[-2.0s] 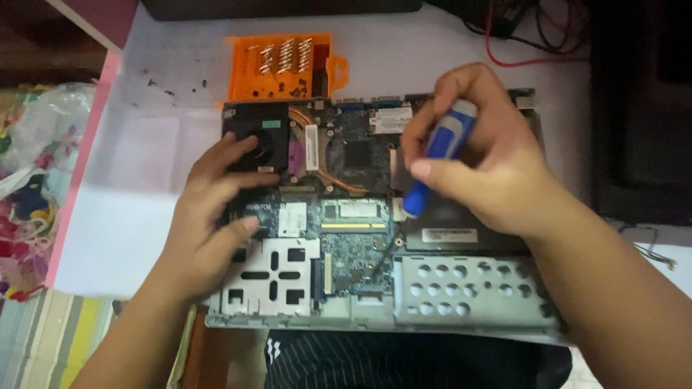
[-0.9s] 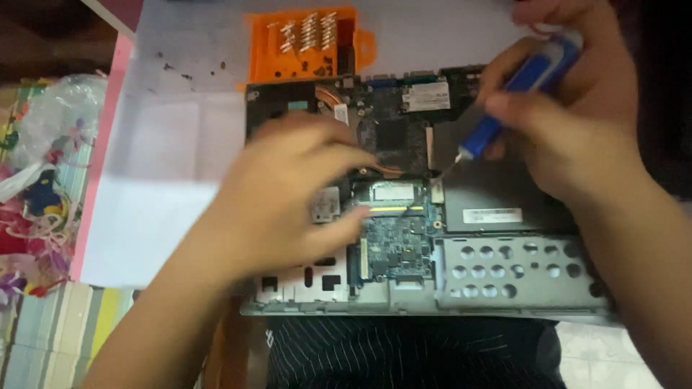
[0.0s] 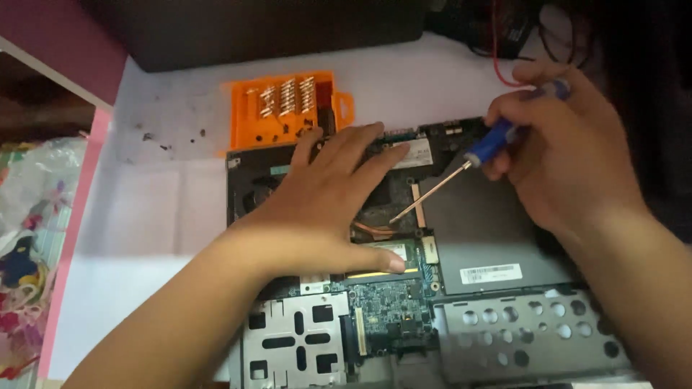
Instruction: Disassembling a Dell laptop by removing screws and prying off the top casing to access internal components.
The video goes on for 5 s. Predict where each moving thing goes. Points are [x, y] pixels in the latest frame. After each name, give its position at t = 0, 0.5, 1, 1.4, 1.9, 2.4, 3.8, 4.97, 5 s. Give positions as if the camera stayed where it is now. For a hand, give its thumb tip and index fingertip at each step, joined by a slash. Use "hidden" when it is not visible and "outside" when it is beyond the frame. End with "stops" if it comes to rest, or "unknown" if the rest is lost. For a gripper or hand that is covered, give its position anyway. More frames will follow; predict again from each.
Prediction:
blue and grey screwdriver: [487, 148] [483, 152] [485, 149] [499, 152] [494, 152] [491, 151] [510, 181] [469, 130] [469, 130]
left hand: [394, 268]/[405, 148] [398, 270]/[409, 193] [406, 260]/[416, 194] [407, 252]/[409, 207] [410, 252]/[414, 210] [377, 248]/[385, 239] [387, 224]/[387, 221] [380, 245]/[372, 149] [381, 247]/[372, 149]
right hand: [517, 107]/[519, 72] [519, 107]/[515, 74] [519, 109]/[517, 74] [530, 106]/[525, 75] [526, 107]/[520, 75] [520, 106]/[517, 77] [508, 116]/[526, 77] [404, 266]/[392, 158] [404, 265]/[391, 158]

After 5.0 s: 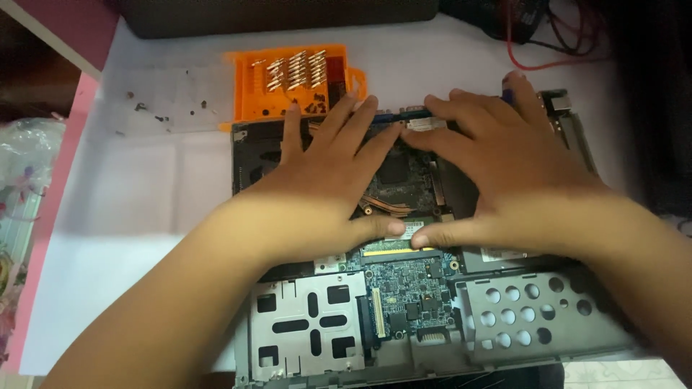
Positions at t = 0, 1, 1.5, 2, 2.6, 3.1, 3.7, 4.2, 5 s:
green RAM module: [400, 237] [400, 237] [400, 237] [400, 237] [400, 237] [399, 238] [400, 240] [402, 238] [387, 227]
left hand: [400, 229]/[393, 127] [384, 232]/[382, 129] [368, 255]/[354, 213] [367, 253]/[359, 231] [369, 261]/[352, 218] [371, 263]/[348, 231] [376, 254]/[338, 222] [372, 241]/[347, 217] [365, 214]/[334, 218]
right hand: [424, 248]/[414, 136] [412, 244]/[398, 134] [425, 275]/[427, 213] [432, 268]/[430, 218] [429, 275]/[434, 225] [434, 273]/[427, 224] [423, 253]/[427, 228] [427, 257]/[436, 225] [424, 249]/[433, 224]

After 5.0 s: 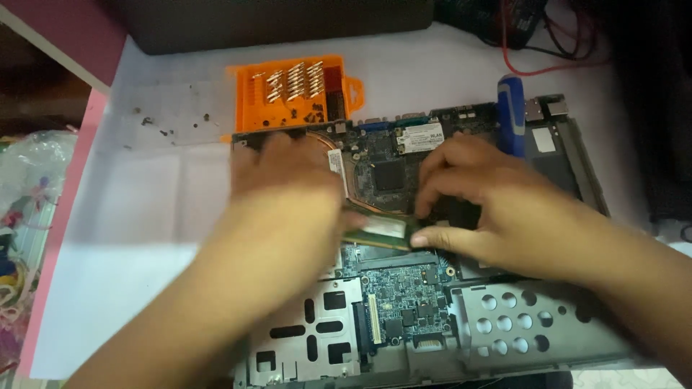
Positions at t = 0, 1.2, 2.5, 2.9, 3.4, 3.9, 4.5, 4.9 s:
blue and grey screwdriver: [512, 140] [512, 140] [490, 123] [490, 171] [447, 179] [388, 191] [369, 192] [357, 247]
green RAM module: [381, 229] [646, 85] hidden hidden hidden hidden hidden hidden
left hand: [362, 218]/[332, 221] [422, 211]/[419, 202] [286, 182]/[271, 166] [279, 288]/[300, 246] [287, 287]/[305, 247] [288, 283]/[310, 240] [287, 283]/[306, 241] [294, 290]/[302, 285]
right hand: [419, 251]/[428, 227] outside/[660, 49] [494, 144]/[521, 146] [478, 196]/[466, 167] unknown

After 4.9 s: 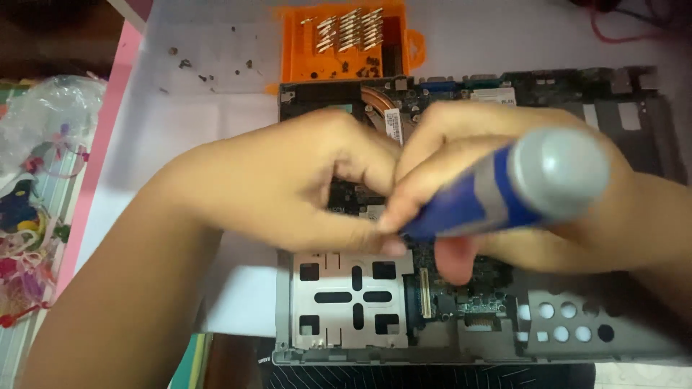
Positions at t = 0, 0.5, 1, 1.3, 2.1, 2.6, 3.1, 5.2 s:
blue and grey screwdriver: [470, 205] [442, 179] [422, 179] [394, 189] [422, 180] [426, 213] [425, 188] [389, 131]
left hand: [381, 250]/[391, 246] [391, 244]/[374, 223] [386, 253]/[389, 242] [383, 261]/[407, 224] [394, 253]/[411, 187] [393, 275]/[402, 179] [392, 261]/[422, 158] [349, 144]/[344, 144]
right hand: [435, 240]/[397, 217] [414, 260]/[393, 154] [537, 253]/[512, 228] [484, 224]/[470, 228] [530, 218]/[513, 215] [593, 210]/[571, 202] [651, 203]/[627, 190] [438, 113]/[406, 39]

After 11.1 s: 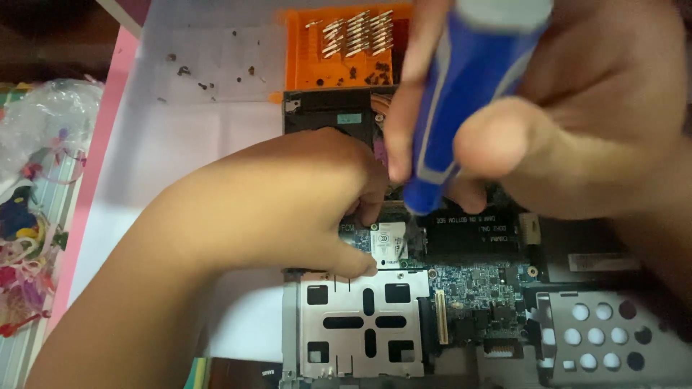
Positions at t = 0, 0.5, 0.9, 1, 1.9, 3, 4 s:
blue and grey screwdriver: hidden hidden hidden [480, 204] outside [524, 9] outside
orange screwdriver bit case with clear lid: [346, 46] [346, 46] [346, 46] [346, 46] [362, 46] [360, 35] [408, 57]
left hand: [353, 270]/[343, 233] [353, 272]/[351, 231] [357, 271]/[346, 235] [357, 273]/[352, 230] [300, 97]/[315, 11] [301, 97]/outside [342, 123]/outside

